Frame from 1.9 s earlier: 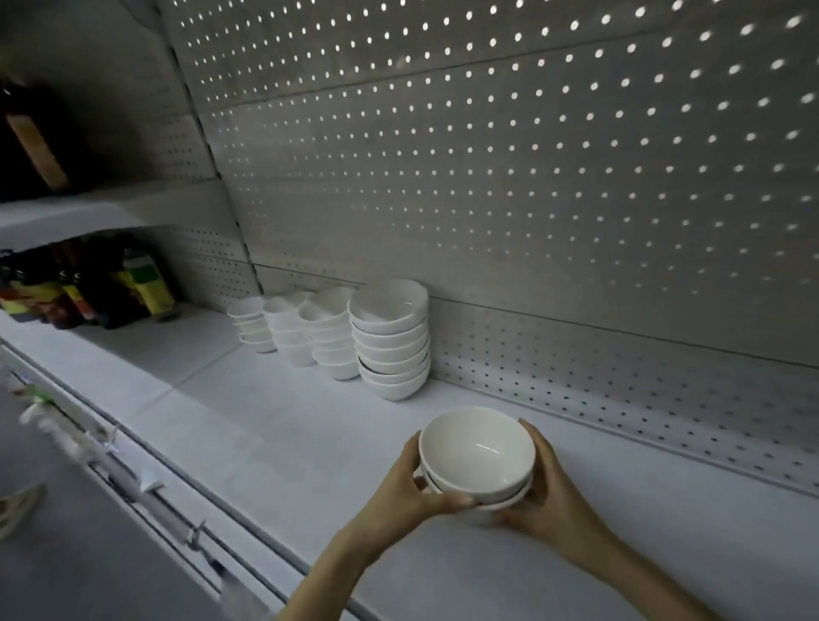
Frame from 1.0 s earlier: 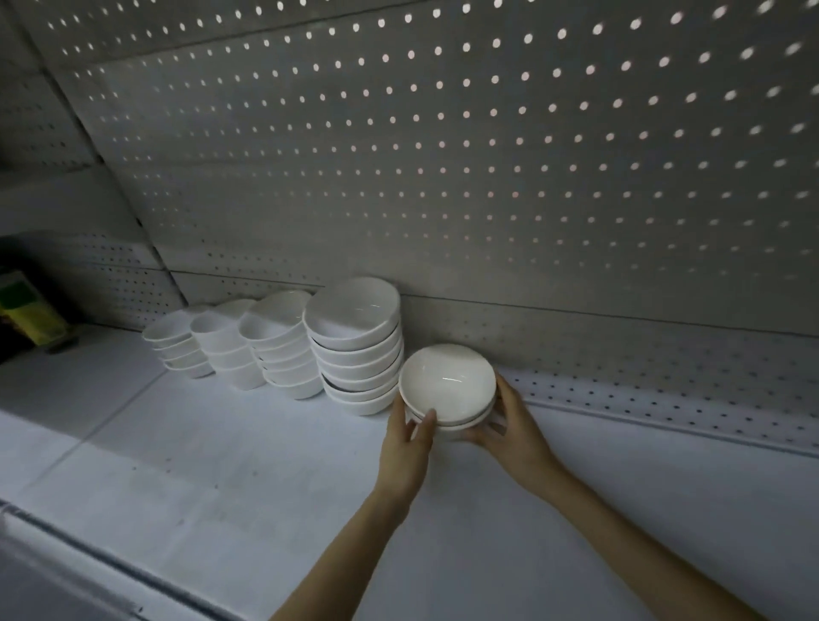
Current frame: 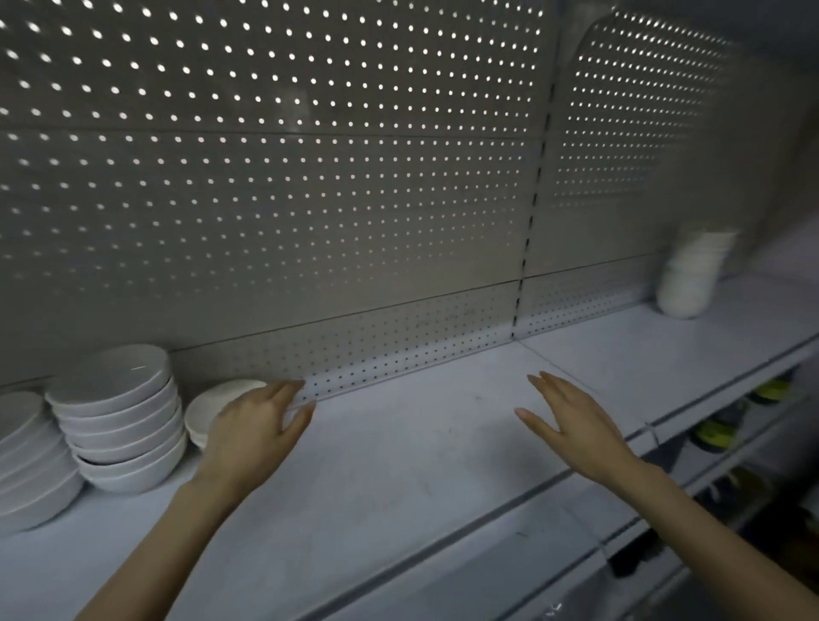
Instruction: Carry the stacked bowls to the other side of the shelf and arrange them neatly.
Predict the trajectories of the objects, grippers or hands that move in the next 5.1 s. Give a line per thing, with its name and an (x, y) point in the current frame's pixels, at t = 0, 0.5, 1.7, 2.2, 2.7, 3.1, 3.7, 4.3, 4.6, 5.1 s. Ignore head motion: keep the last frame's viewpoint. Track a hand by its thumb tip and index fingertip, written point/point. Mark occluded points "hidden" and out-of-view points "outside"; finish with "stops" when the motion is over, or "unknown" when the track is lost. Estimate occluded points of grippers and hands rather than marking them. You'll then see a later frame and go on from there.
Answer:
stack of three cream bowls: (706, 243) (706, 243) (706, 243) (706, 243) (706, 243) (706, 243) (704, 237) (708, 231) (725, 210) (773, 200)
left hand: (312, 401)/(298, 387) (478, 365)/(456, 341) (699, 290)/(676, 276) (672, 291)/(648, 278) (721, 274)/(674, 263) (737, 257)/(679, 240) (719, 252)/(678, 230) (722, 245)/(689, 220) (743, 224)/(703, 195) (790, 214)/(747, 187)
right hand: (520, 411)/(529, 373) (680, 403)/(684, 365) outside outside outside/(815, 273) (759, 254)/(736, 237) (724, 249)/(715, 218) (730, 241)/(716, 213) (740, 224)/(733, 195) (810, 208)/(767, 181)

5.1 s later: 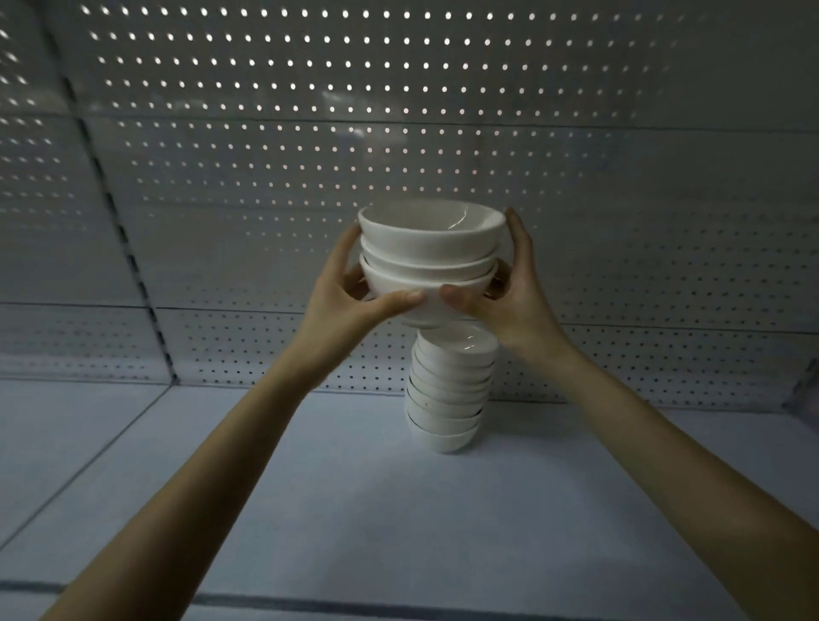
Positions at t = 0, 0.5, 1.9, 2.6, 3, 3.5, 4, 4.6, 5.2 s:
stack of three cream bowls: (430, 256) (278, 338) outside outside outside outside outside outside outside
left hand: (425, 299)/(369, 218) (246, 418)/(207, 301) outside outside outside outside outside outside outside
right hand: (441, 293)/(504, 210) (283, 400)/(361, 279) outside outside outside outside outside outside outside

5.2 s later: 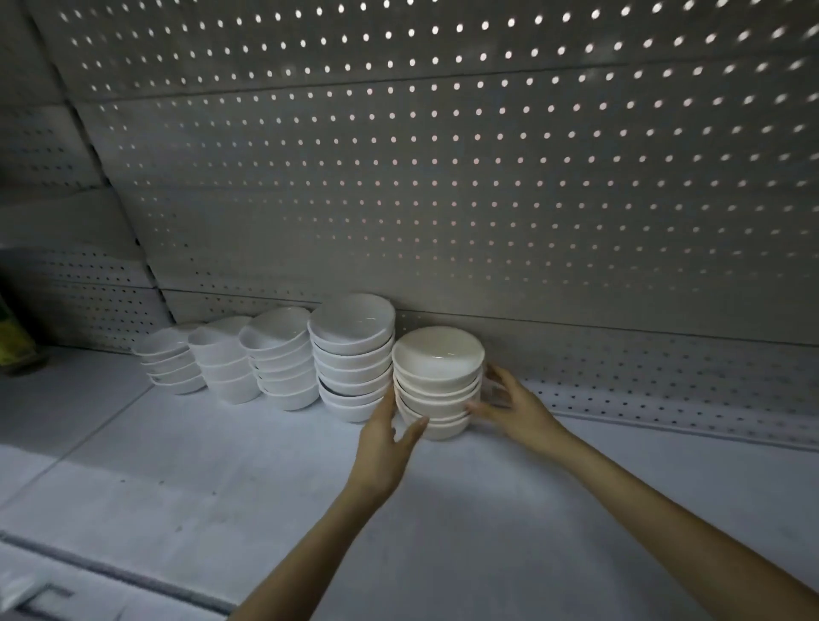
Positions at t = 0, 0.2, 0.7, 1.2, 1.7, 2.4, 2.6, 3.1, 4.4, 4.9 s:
left hand: (426, 415)/(402, 375) (394, 423)/(388, 393) (527, 467)/(494, 429) outside outside outside outside outside outside outside
right hand: (464, 403)/(480, 361) (536, 416)/(547, 380) outside unknown

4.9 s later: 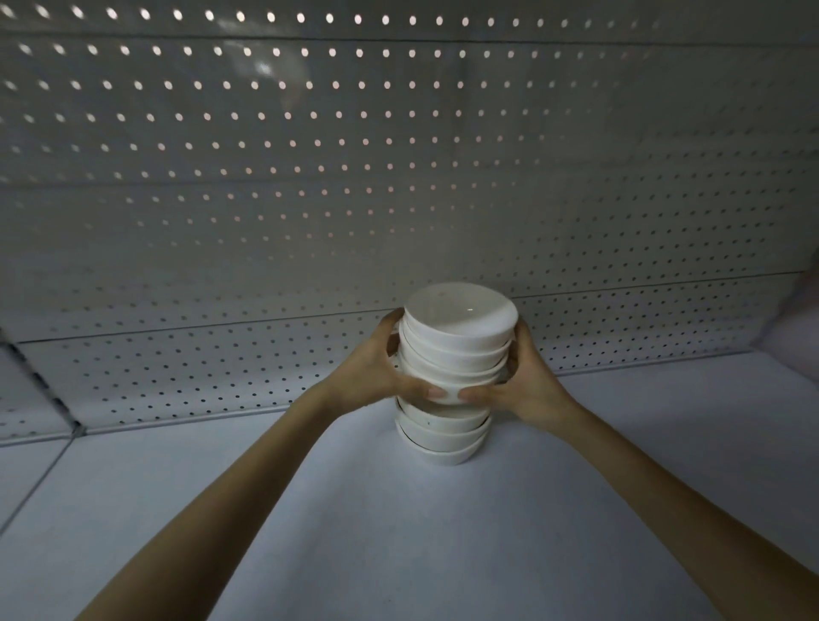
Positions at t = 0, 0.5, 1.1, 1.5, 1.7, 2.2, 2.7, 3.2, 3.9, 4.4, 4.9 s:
stack of four white bowls: (458, 338) (485, 264) (304, 322) outside outside outside outside outside outside outside outside
left hand: (440, 393)/(417, 308) (477, 339)/(423, 224) (272, 435)/(172, 280) outside unknown
right hand: (457, 402)/(490, 307) (506, 335)/(553, 212) (312, 456)/(387, 234) outside unknown

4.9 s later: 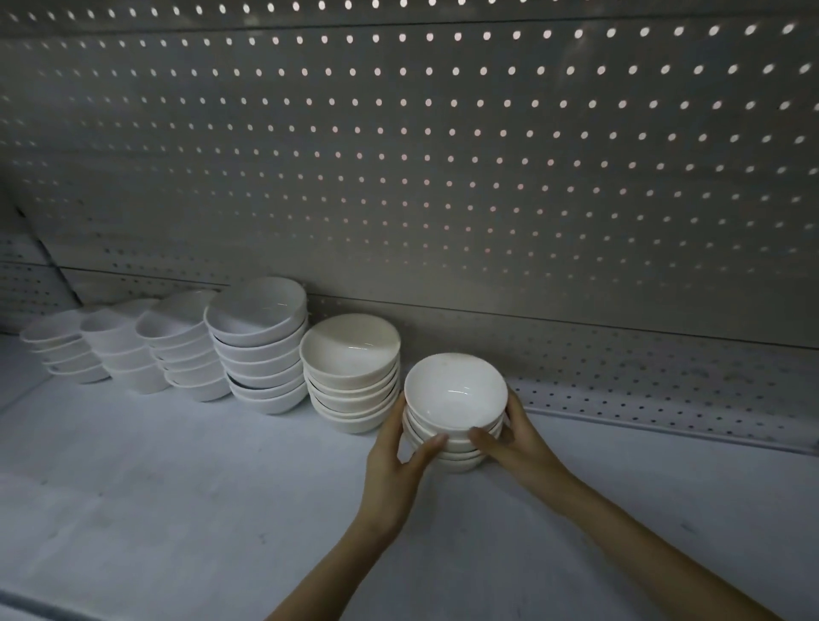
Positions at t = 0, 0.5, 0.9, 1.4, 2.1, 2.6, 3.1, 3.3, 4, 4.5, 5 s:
stack of four white bowls: (454, 408) (448, 386) stops
left hand: (444, 435)/(415, 385) (440, 408)/(408, 368) (434, 426)/(407, 385) (465, 461)/(436, 433) outside outside outside outside outside outside outside
right hand: (466, 438)/(479, 377) (449, 409)/(470, 360) (458, 409)/(482, 364) (711, 516)/(723, 435) unknown

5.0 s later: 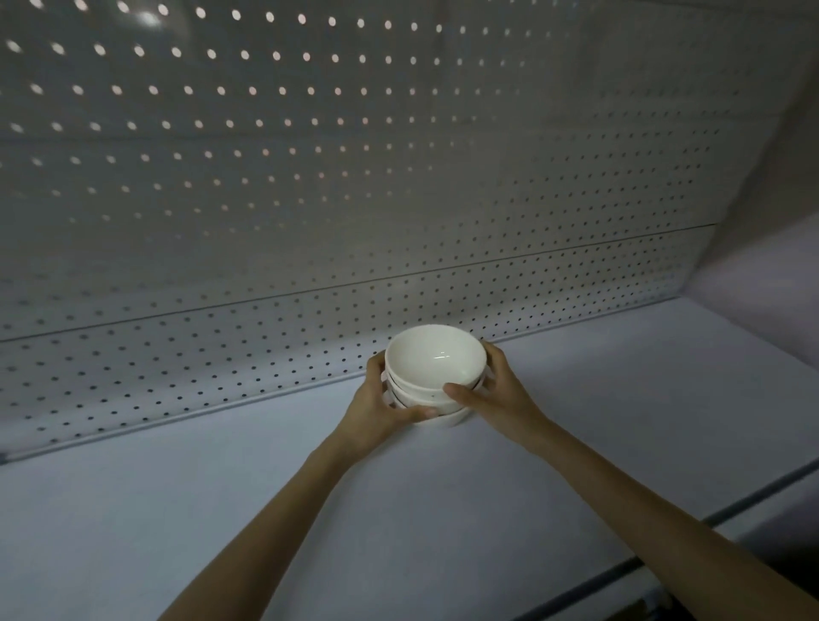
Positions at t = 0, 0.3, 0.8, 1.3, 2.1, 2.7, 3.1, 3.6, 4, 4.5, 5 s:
stack of three cream bowls: (435, 371) (434, 370) (432, 371) (442, 332) (239, 446) outside outside hidden hidden hidden outside
left hand: (436, 412)/(397, 349) (437, 400)/(409, 344) (432, 430)/(402, 349) (461, 398)/(405, 309) (256, 606)/(96, 456) unknown
right hand: (445, 393)/(464, 343) (450, 393)/(463, 343) (449, 431)/(457, 355) (471, 397)/(477, 308) (278, 571)/(298, 377) unknown

